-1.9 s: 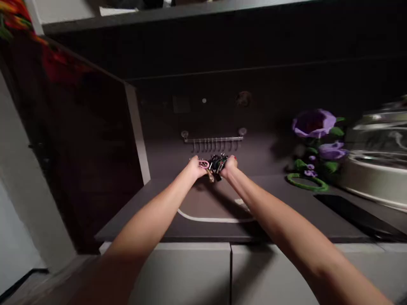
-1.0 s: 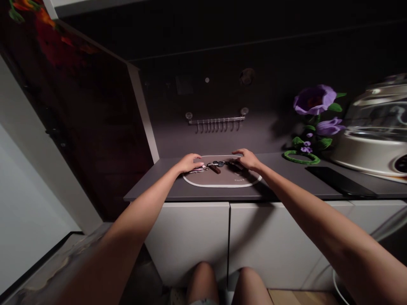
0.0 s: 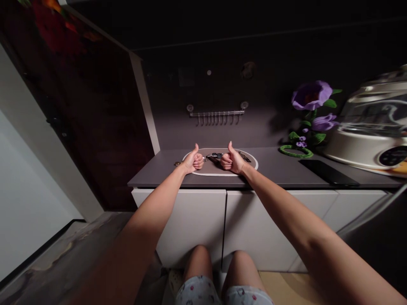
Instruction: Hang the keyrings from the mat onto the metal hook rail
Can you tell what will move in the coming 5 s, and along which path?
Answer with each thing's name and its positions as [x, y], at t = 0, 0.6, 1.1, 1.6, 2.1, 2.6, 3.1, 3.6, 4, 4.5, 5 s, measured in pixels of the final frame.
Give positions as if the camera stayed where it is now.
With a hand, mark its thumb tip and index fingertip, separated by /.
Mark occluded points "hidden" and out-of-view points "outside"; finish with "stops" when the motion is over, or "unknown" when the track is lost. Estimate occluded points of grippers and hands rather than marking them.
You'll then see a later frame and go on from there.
small keyring with single key: hidden hidden hidden [201, 154] [201, 150] [202, 148] [202, 136] [199, 126] stops
left hand: [197, 144]/[196, 159] [199, 150]/[200, 151] [199, 154]/[200, 155] [199, 150]/[200, 152] [200, 145]/[200, 146] [201, 145]/[202, 146] [194, 143]/[195, 146] [191, 144]/[192, 146] stops
right hand: [231, 142]/[231, 159] [207, 147]/[205, 148] [205, 153]/[205, 155] [205, 153]/[204, 154] [203, 148]/[203, 149] [203, 146]/[204, 147] [202, 132]/[204, 135] [202, 120]/[202, 122] [200, 119]/[200, 122] [200, 125]/[201, 126] [201, 131]/[202, 130]

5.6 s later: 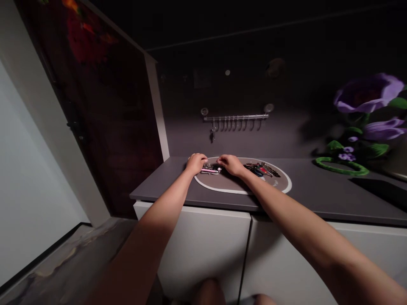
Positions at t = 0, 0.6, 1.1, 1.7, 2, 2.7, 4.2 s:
keyring with tan fob: hidden [209, 167] [208, 165] [211, 158] [212, 156] [213, 156] hidden
left hand: [206, 160]/[208, 160] [205, 165]/[206, 165] [206, 157]/[206, 158] [208, 149]/[205, 151] [210, 148]/[206, 149] [210, 150]/[209, 150] [211, 155]/[214, 157]
right hand: [218, 162]/[217, 164] [218, 163]/[216, 165] [216, 163]/[215, 164] [216, 156]/[214, 155] [215, 153]/[214, 155] [216, 151]/[216, 152] unknown

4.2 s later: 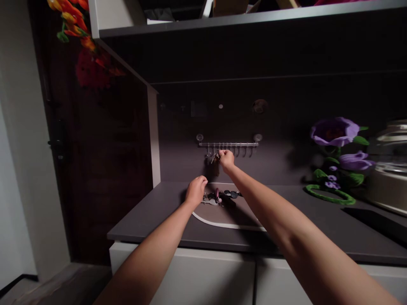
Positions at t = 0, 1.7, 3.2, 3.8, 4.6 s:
left hand: [206, 181]/[208, 184] [202, 181]/[205, 183] [206, 192]/[205, 194] [210, 185]/[208, 184] [212, 181]/[209, 181]

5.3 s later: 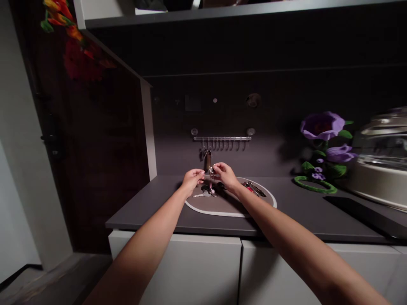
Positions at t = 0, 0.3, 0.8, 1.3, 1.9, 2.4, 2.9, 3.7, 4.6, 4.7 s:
keyring with silver keys: [211, 172] [215, 157] [213, 151] [213, 153] stops
keyring with dark-headed keys: [205, 188] [205, 188] [205, 188] [205, 188] [205, 188] [205, 188] [205, 188] [206, 187] [207, 180] [208, 179]
left hand: [206, 172]/[204, 173] [206, 175]/[204, 176] [206, 176]/[204, 177] [205, 176]/[204, 176] [205, 176]/[203, 176] [204, 175]/[202, 175] [204, 181]/[205, 181] [204, 184]/[205, 185] [205, 173]/[204, 175] [205, 172]/[204, 174]
right hand: [213, 166]/[215, 168] [216, 152]/[217, 154] [215, 143]/[214, 145] [215, 147]/[215, 147] [215, 151]/[216, 150] [216, 157]/[217, 155] [212, 178]/[211, 179] [214, 182]/[209, 182] [211, 178]/[208, 176] [210, 177]/[208, 175]

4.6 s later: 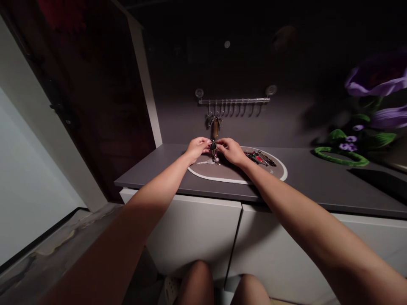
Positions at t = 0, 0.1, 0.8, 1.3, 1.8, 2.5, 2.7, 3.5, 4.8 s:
keyring with dark-headed keys: [213, 147] [213, 147] [215, 148] [218, 146] [227, 122] [225, 117] stops
left hand: [211, 141]/[210, 142] [212, 140]/[211, 142] [214, 141]/[213, 143] [217, 143]/[215, 144] [213, 145]/[216, 148] [213, 145]/[215, 149] [212, 145]/[214, 148] [210, 145]/[211, 147] [216, 157]/[214, 157]
right hand: [218, 146]/[215, 144] [217, 145]/[215, 143] [217, 143]/[217, 145] [221, 140]/[222, 142] [231, 114]/[232, 119] [230, 110]/[228, 112] [231, 111]/[228, 113] unknown

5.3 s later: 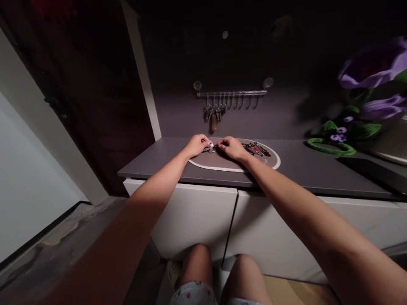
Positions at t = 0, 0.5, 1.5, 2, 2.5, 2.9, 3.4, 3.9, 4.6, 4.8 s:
keyring with pink loop strap: [211, 147] [210, 140] [216, 142] [223, 134] [227, 117] stops
left hand: [210, 143]/[209, 144] [210, 135]/[208, 136] [215, 135]/[212, 136] [212, 135]/[213, 139] [212, 137]/[214, 141] [212, 136]/[214, 141] [212, 137]/[213, 142] [212, 137]/[213, 141] [219, 134]/[221, 135] [219, 137]/[221, 138]
right hand: [220, 146]/[217, 146] [216, 141]/[214, 141] [220, 134]/[220, 136] [230, 118]/[230, 123] [236, 101]/[234, 106] [235, 101]/[232, 105] [233, 106]/[231, 109] [231, 111]/[231, 110] [230, 123]/[229, 121] [231, 132]/[228, 130]

